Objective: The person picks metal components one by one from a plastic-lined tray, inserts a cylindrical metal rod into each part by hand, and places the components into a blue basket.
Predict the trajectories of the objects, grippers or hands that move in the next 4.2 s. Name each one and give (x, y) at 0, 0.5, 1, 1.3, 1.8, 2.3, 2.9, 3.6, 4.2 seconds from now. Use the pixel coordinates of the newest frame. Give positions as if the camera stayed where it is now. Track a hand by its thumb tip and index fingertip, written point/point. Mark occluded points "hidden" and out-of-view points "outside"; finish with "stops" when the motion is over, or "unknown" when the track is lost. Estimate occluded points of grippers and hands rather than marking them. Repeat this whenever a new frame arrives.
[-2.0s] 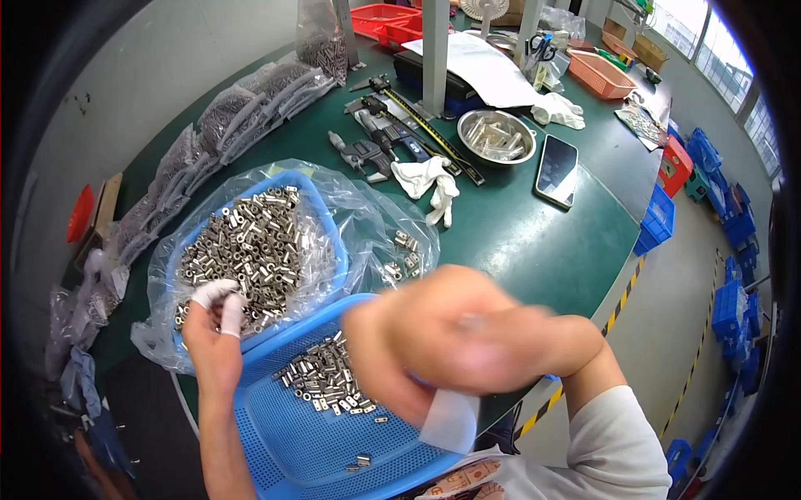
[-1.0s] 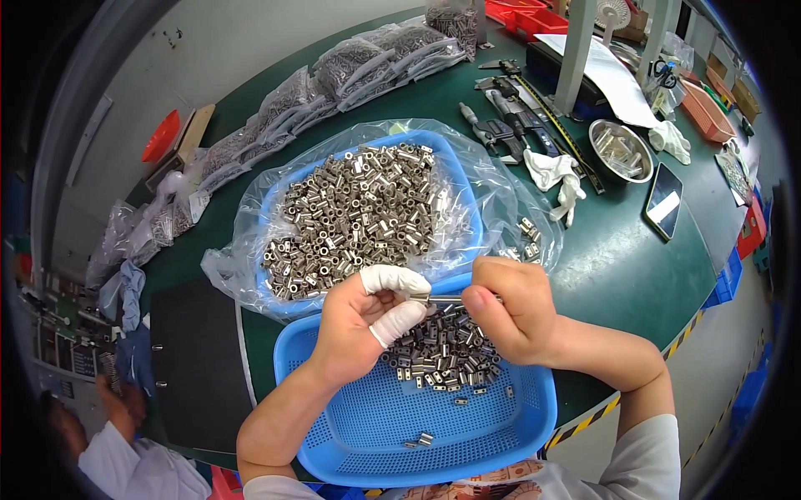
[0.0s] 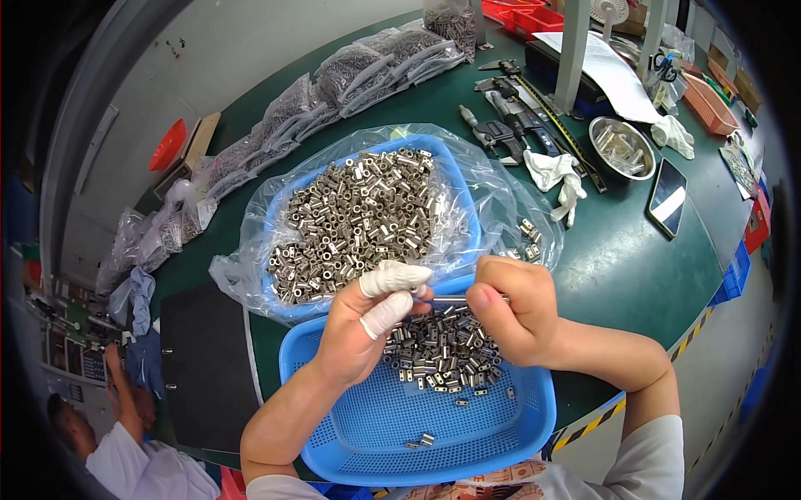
cylindrical metal rod: (451, 299) (447, 309) (436, 315) (462, 297) (492, 293) (487, 277) (453, 297) (446, 305) (450, 323)
handful of metal sleeves: (417, 294) (424, 309) (419, 314) hidden hidden hidden hidden hidden hidden
handful of metal sleeves: hidden hidden hidden hidden hidden (388, 259) (425, 299) (423, 305) (430, 328)
left hand: (407, 301)/(417, 267) (426, 328)/(422, 301) (421, 330)/(419, 310) (377, 277)/(377, 266) (390, 255)/(372, 244) (411, 265)/(410, 260) (419, 305)/(425, 289) (420, 320)/(421, 291) (443, 343)/(433, 319)
right hand: (466, 296)/(480, 306) (460, 300)/(486, 314) (450, 312)/(468, 315) (478, 290)/(498, 310) (507, 281)/(524, 298) (509, 269)/(520, 294) (468, 289)/(490, 304) (456, 304)/(473, 310) (450, 332)/(465, 329)

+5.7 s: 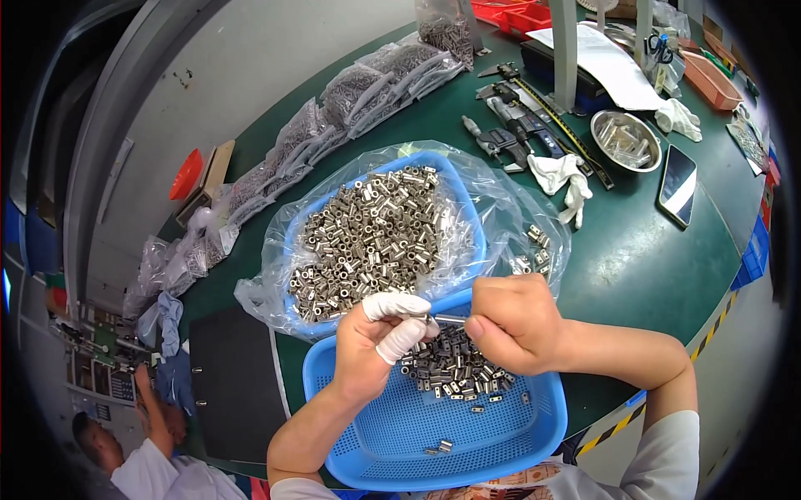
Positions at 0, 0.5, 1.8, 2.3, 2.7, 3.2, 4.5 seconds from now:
cylindrical metal rod: (451, 320) (447, 337) (450, 412) (424, 326) (447, 305) stops
handful of metal sleeves: (423, 319) (426, 336) hidden hidden hidden hidden hidden
handful of metal sleeves: hidden hidden hidden (379, 266) (418, 301) (420, 308) (423, 308)
left hand: (417, 328)/(419, 307) (426, 347)/(428, 327) (462, 231)/(467, 209) (382, 273)/(375, 264) (420, 311)/(416, 293) (421, 322)/(417, 303) (419, 316)/(420, 300)
right hand: (467, 326)/(492, 327) (463, 345)/(482, 340) (461, 423)/(487, 408) (431, 346)/(448, 336) (457, 310)/(478, 314) (454, 317)/(480, 323) (457, 305)/(487, 319)

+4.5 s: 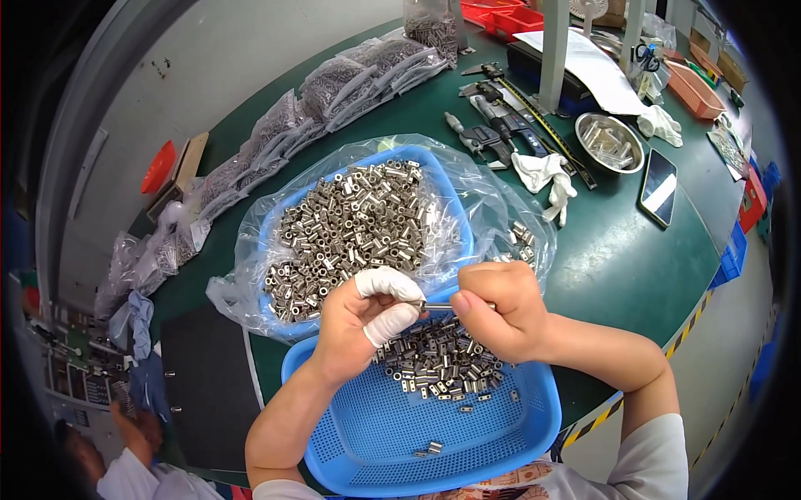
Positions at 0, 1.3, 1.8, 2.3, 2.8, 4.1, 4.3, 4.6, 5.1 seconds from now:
handful of metal sleeves: hidden (353, 264) (369, 250) (406, 292) (416, 308) (403, 295) (408, 299) stops
left hand: (411, 313)/(411, 296) (370, 263)/(359, 255) (371, 261)/(364, 255) (404, 302)/(405, 283) (415, 316)/(413, 297) (398, 307)/(397, 285) (406, 312)/(403, 289) (406, 311)/(404, 289) (406, 304)/(407, 289)
right hand: (452, 301)/(482, 315) (461, 316)/(476, 312) (455, 299)/(473, 306) (451, 293)/(469, 295) (442, 320)/(481, 313) (460, 295)/(470, 299) (459, 297)/(468, 301) (456, 297)/(468, 300) (451, 301)/(466, 304)

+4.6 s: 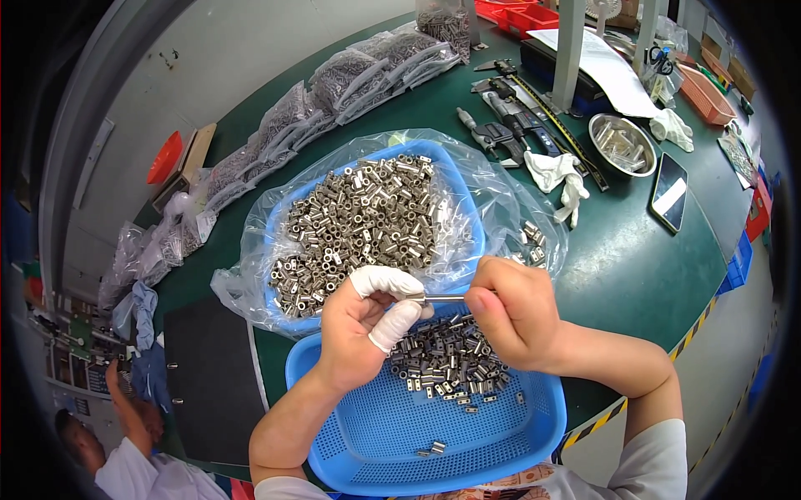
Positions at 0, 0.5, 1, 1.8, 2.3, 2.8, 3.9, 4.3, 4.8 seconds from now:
cylindrical metal rod: (447, 297) (444, 300) (473, 288) (447, 299) (442, 306) (443, 294) (439, 308) (463, 287) (455, 291)
handful of metal sleeves: hidden hidden hidden (414, 297) (415, 306) (399, 286) (420, 306) hidden hidden
left hand: (413, 311)/(411, 288) (413, 304)/(414, 289) (455, 322)/(451, 315) (414, 306)/(410, 288) (419, 313)/(417, 299) (404, 290)/(405, 274) (419, 311)/(418, 298) (453, 337)/(454, 331) (379, 256)/(377, 248)
right hand: (464, 298)/(476, 301) (458, 302)/(473, 305) (494, 286)/(496, 296) (464, 297)/(479, 303) (457, 305)/(481, 309) (461, 293)/(476, 299) (455, 308)/(481, 312) (483, 277)/(495, 298) (474, 278)/(493, 300)

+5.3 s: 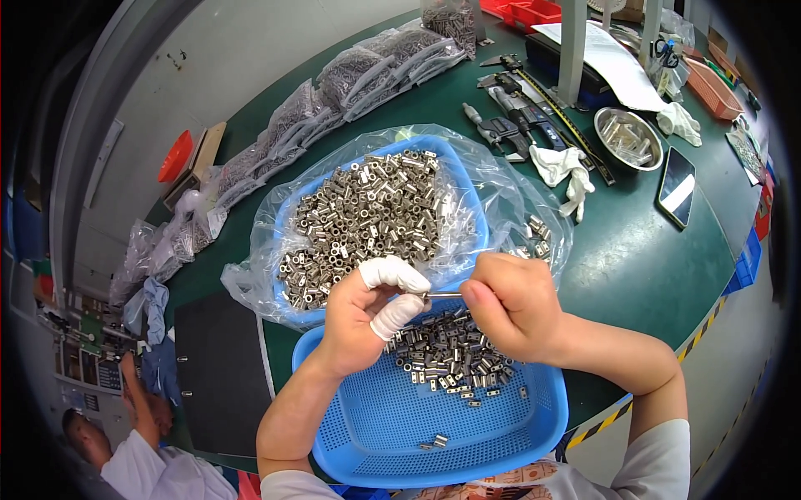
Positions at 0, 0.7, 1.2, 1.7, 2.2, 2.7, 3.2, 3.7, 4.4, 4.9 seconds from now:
cylindrical metal rod: (446, 295) (446, 307) (447, 310) (449, 291) (445, 296) (446, 299) (458, 269) (452, 280) (442, 292) (442, 300)
handful of metal sleeves: (419, 296) (429, 306) (400, 285) (419, 291) (421, 294) (424, 295) hidden hidden hidden hidden
handful of metal sleeves: hidden hidden hidden hidden hidden hidden hidden (380, 270) (415, 289) (420, 295)
left hand: (417, 307)/(417, 287) (427, 312)/(424, 295) (405, 295)/(405, 274) (414, 299)/(417, 280) (417, 299)/(417, 281) (418, 301)/(420, 286) (414, 278)/(406, 265) (396, 275)/(386, 267) (411, 295)/(412, 277) (421, 308)/(422, 288)
right hand: (461, 291)/(482, 299) (454, 310)/(489, 313) (463, 306)/(488, 313) (467, 287)/(485, 295) (459, 294)/(485, 302) (458, 303)/(490, 306) (469, 284)/(481, 285) (463, 292)/(481, 296) (459, 300)/(477, 303) (457, 309)/(483, 310)

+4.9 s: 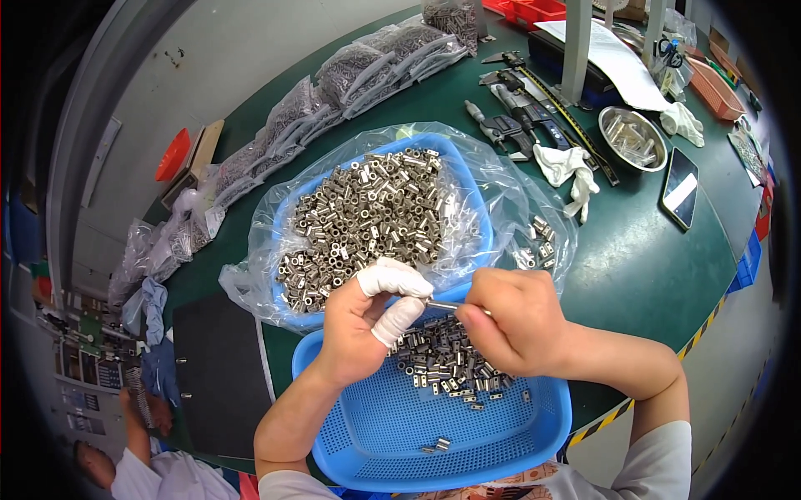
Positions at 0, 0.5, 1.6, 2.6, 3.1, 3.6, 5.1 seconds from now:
cylindrical metal rod: (444, 305) (449, 299) (441, 304) (464, 297) (441, 293) (411, 341) (449, 311)
handful of metal sleeves: (422, 300) (395, 279) (418, 300) hidden hidden hidden hidden
handful of metal sleeves: hidden hidden hidden (365, 266) (380, 258) (447, 203) (425, 307)
left hand: (422, 314)/(423, 293) (402, 292)/(397, 277) (418, 310)/(417, 293) (379, 272)/(378, 260) (386, 266)/(376, 251) (447, 213)/(444, 197) (423, 315)/(426, 296)
right hand: (460, 315)/(486, 316) (466, 307)/(487, 311) (457, 314)/(480, 315) (479, 304)/(492, 312) (456, 302)/(483, 312) (425, 352)/(454, 344) (464, 316)/(490, 320)

